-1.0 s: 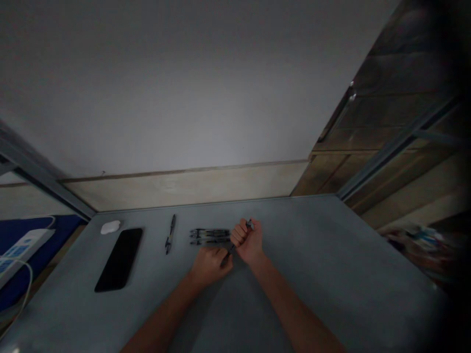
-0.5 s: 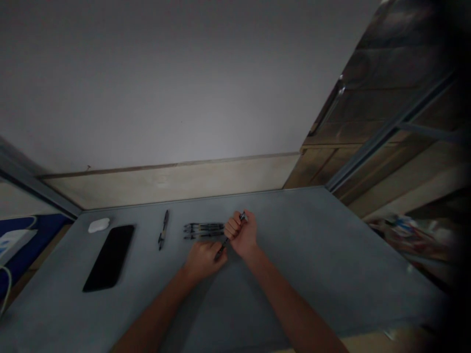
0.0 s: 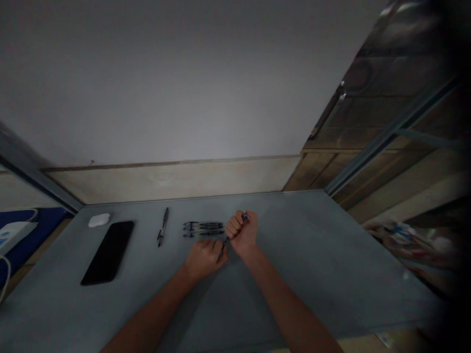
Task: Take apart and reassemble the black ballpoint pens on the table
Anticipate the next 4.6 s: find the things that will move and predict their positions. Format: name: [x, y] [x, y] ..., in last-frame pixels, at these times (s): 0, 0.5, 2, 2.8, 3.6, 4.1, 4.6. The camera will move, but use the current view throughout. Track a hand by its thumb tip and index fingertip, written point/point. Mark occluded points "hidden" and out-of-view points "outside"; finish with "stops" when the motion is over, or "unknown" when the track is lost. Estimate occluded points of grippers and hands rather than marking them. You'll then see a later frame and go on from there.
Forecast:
black ballpoint pen: [230, 238] [230, 238] [228, 227] [227, 229] [199, 214] [188, 213] [149, 221]
left hand: [224, 247]/[220, 251] [224, 250]/[220, 255] [207, 223]/[222, 247] [209, 224]/[223, 247] [186, 211]/[192, 214] [186, 209]/[189, 211] [153, 216]/[151, 217]
right hand: [246, 208]/[245, 224] [245, 208]/[243, 224] [243, 207]/[244, 220] [244, 207]/[242, 218] [220, 213]/[212, 212] [208, 225]/[203, 219] [214, 218]/[211, 218]

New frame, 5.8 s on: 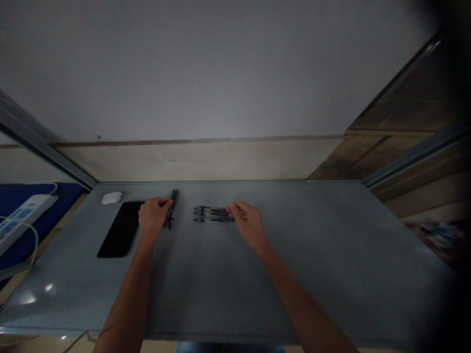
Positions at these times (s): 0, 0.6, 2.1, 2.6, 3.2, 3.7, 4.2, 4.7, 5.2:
black ballpoint pen: [213, 221] [216, 219] [211, 208] [213, 215] stops
left hand: [171, 200]/[167, 203] [218, 220]/[214, 218] [215, 212]/[214, 208] [220, 218]/[219, 216] [221, 219]/[220, 221] [225, 219]/[220, 219] [224, 220]/[217, 223] [223, 217]/[214, 219] [223, 218]/[213, 223]
right hand: [231, 203]/[226, 210] [241, 207]/[238, 214] [242, 198]/[243, 194] [229, 205]/[233, 222] [228, 207]/[232, 223] [228, 205]/[234, 227] stops

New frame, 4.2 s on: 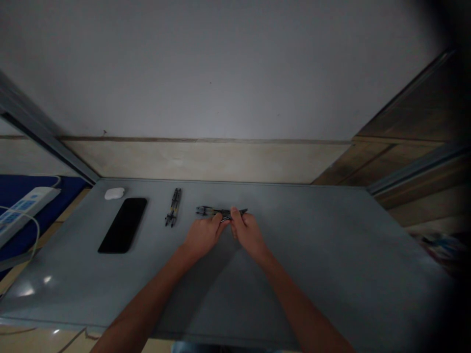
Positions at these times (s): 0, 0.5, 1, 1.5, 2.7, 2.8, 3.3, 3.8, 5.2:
left hand: [227, 221]/[219, 224] [225, 218]/[216, 220] [226, 219]/[215, 223] [227, 221]/[218, 227] [223, 217]/[217, 218] [222, 216]/[216, 218] [219, 218]/[222, 212] [225, 221]/[221, 219] [227, 221]/[218, 223]
right hand: [232, 207]/[236, 230] [232, 206]/[235, 228] [233, 206]/[236, 228] [232, 206]/[236, 230] [232, 209]/[231, 208] [231, 210]/[229, 207] [229, 213]/[228, 204] [229, 212]/[224, 205] [228, 211]/[223, 206]

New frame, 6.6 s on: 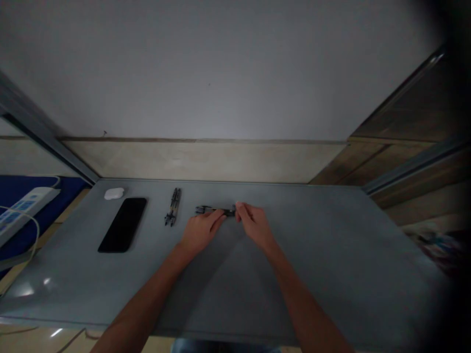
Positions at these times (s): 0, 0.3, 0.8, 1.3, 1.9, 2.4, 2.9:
black ballpoint pen: [216, 220] [216, 222] [200, 213] [195, 208] stops
thin pen ink refill: [228, 209] [227, 208] [224, 207] [220, 205] stops
left hand: [223, 217]/[223, 215] [224, 219]/[224, 217] [211, 203]/[207, 217] [206, 199]/[204, 212] stops
right hand: [237, 202]/[240, 220] [230, 208]/[236, 222] [238, 202]/[239, 217] [233, 205]/[231, 215] [232, 207]/[233, 218] stops

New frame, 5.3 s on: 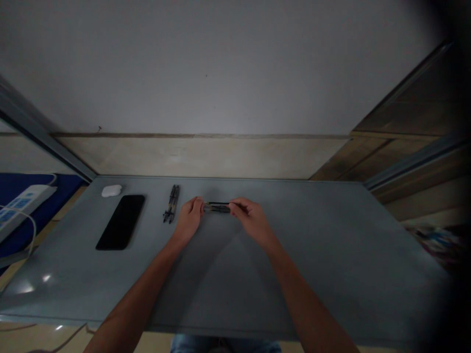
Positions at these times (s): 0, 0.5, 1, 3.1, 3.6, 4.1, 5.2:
black ballpoint pen: [193, 206] [192, 205] [192, 206] [192, 206] [192, 206] [192, 205] [212, 216]

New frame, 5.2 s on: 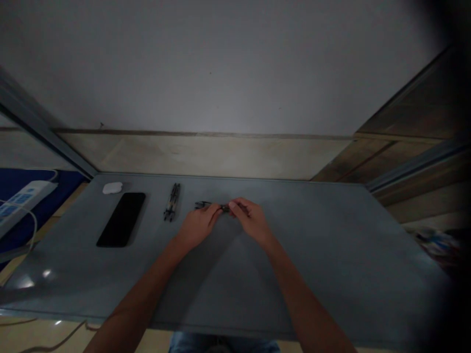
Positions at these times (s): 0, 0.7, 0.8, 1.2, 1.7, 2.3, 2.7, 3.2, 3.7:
black pen grip section: [244, 209] [247, 200] [248, 200] [240, 199] [239, 199] [236, 209] stops
right hand: [231, 203]/[227, 209] [244, 200]/[244, 200] [242, 198]/[243, 197] [245, 194]/[240, 195] [244, 195]/[240, 196] [227, 207]/[224, 207] [228, 204]/[232, 224] [225, 209]/[229, 221] [226, 208]/[231, 217]

